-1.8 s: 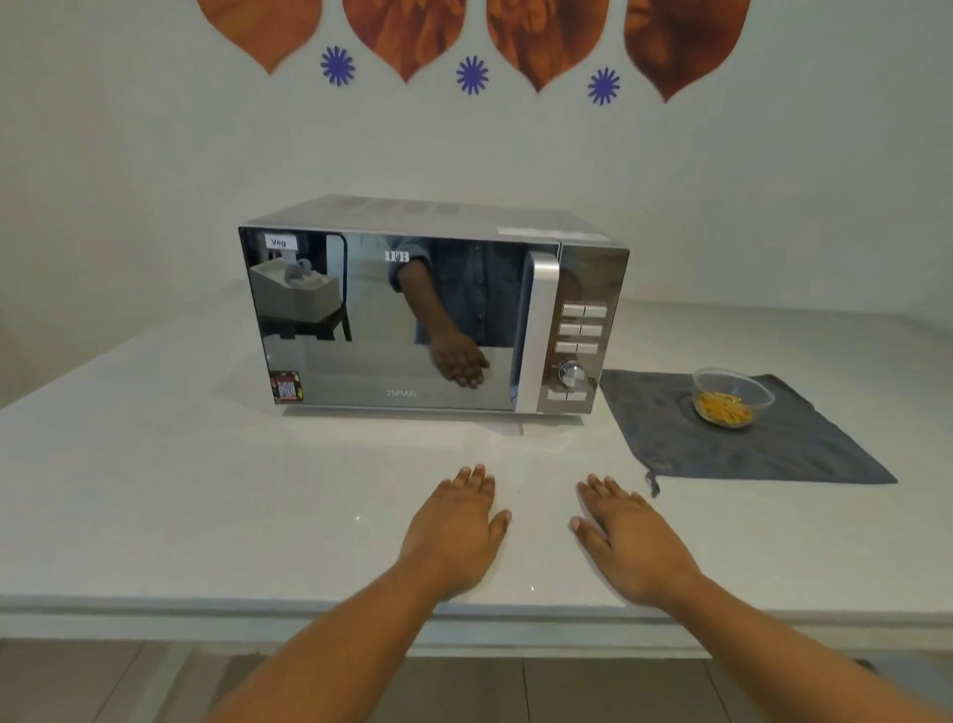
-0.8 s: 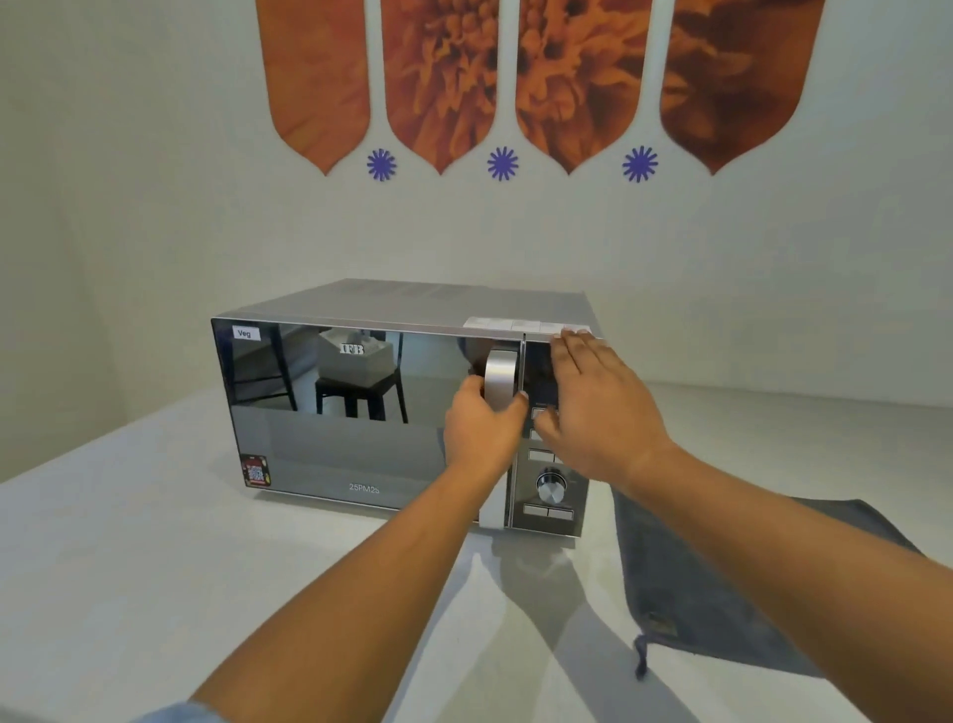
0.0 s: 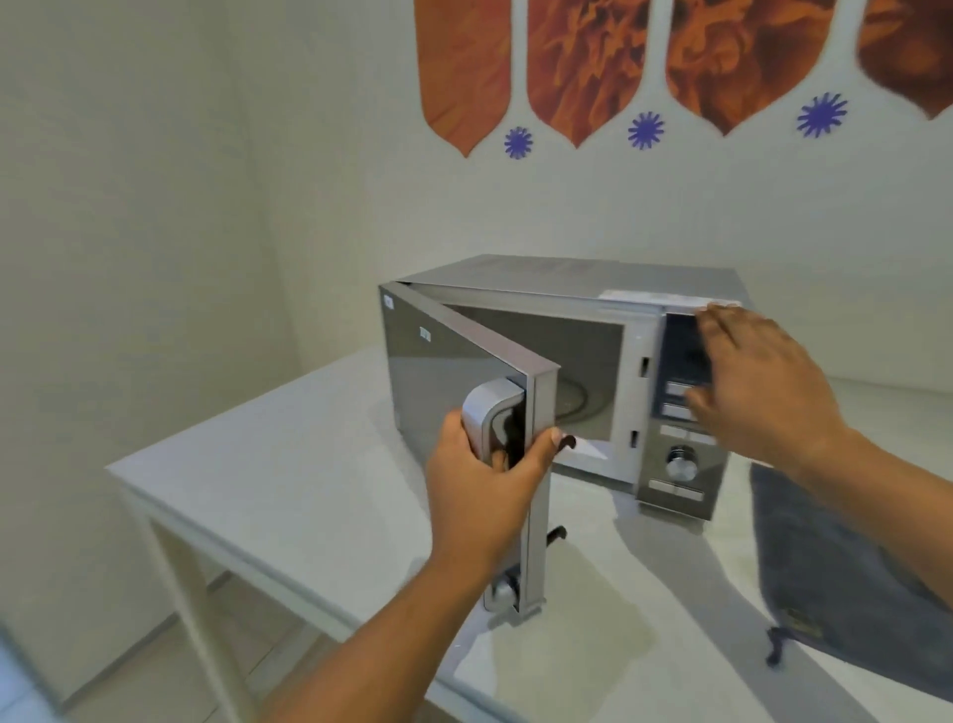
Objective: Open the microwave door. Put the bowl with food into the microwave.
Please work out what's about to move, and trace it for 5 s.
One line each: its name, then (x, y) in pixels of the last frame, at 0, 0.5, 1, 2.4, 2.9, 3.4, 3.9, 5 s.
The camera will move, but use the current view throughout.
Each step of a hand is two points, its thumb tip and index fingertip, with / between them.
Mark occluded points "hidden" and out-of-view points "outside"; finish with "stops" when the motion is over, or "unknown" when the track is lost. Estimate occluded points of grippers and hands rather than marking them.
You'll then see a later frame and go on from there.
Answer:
mirrored microwave door with silver handle: (447, 400) (363, 428) (348, 428) (320, 420) stops
clear glass bowl of yellow food: outside outside outside outside outside (903, 569) (578, 503) (538, 375)
left hand: (559, 429)/(510, 414) (265, 456)/(261, 449) (125, 446)/(169, 434) (646, 637)/(618, 554) (642, 631)/(616, 549) (634, 625)/(607, 541) (585, 571)/(557, 458) (548, 378)/(515, 357)
right hand: (689, 388)/(707, 315) (713, 410)/(729, 351) (714, 409)/(738, 331) (694, 684)/(714, 609) outside (894, 592)/(934, 614) (573, 552)/(592, 514) (577, 339)/(561, 357)

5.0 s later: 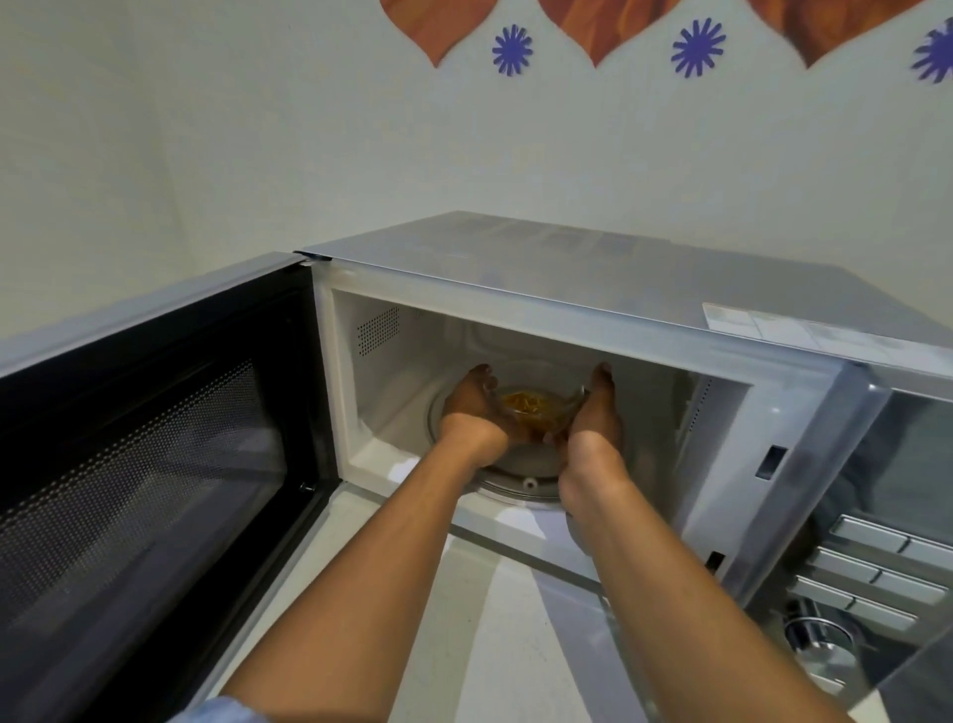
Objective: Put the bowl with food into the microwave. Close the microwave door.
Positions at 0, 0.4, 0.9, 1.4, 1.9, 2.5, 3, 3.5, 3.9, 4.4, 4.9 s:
mirrored microwave door with silver handle: (156, 499) (156, 499) (156, 499) (156, 499) (156, 499) (148, 563) (423, 538) (480, 453) (484, 442) (485, 442) (489, 452)
clear glass bowl of yellow food: (532, 407) (538, 408) (531, 404) (531, 434) (531, 434) (531, 434) hidden hidden hidden hidden hidden
left hand: (548, 416)/(495, 374) (564, 425)/(499, 373) (558, 419)/(492, 367) (544, 615)/(474, 515) outside unknown
right hand: (601, 362)/(566, 380) (604, 367)/(572, 380) (600, 367)/(569, 382) (558, 590)/(567, 517) outside outside/(645, 708) outside (914, 521)/(936, 401) (842, 554)/(937, 376) (828, 506)/(952, 362) (793, 656)/(937, 522)

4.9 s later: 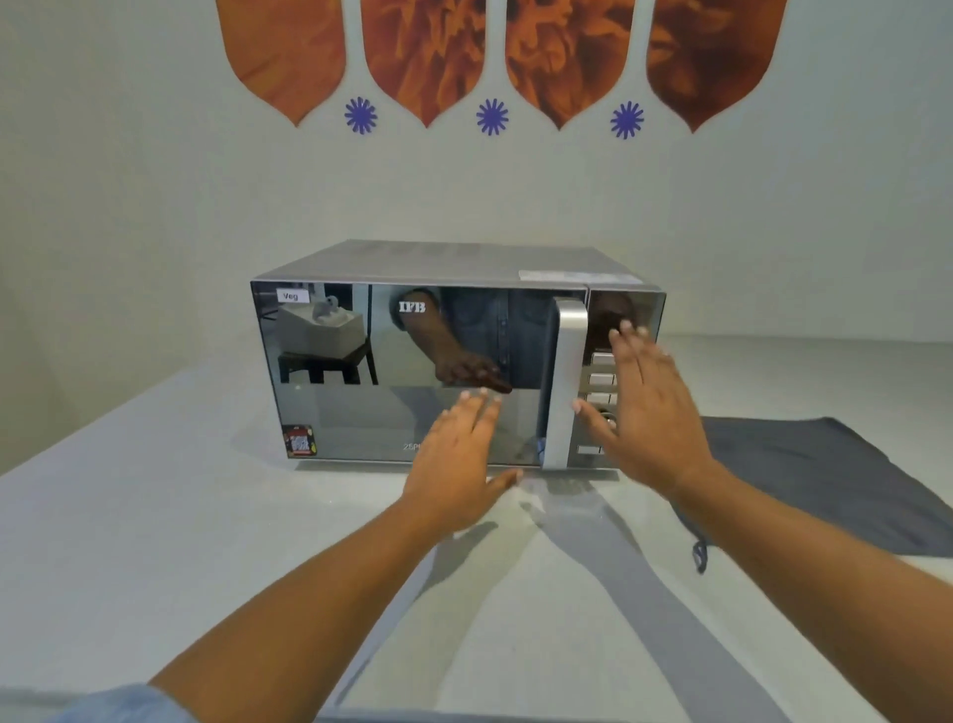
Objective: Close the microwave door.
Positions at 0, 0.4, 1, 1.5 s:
left hand: (527, 465)/(498, 389) (503, 555)/(467, 494) (498, 558)/(471, 508) (472, 445)/(462, 379)
right hand: (574, 397)/(614, 335) (542, 573)/(571, 506) (548, 569)/(573, 510) (581, 542)/(588, 445)

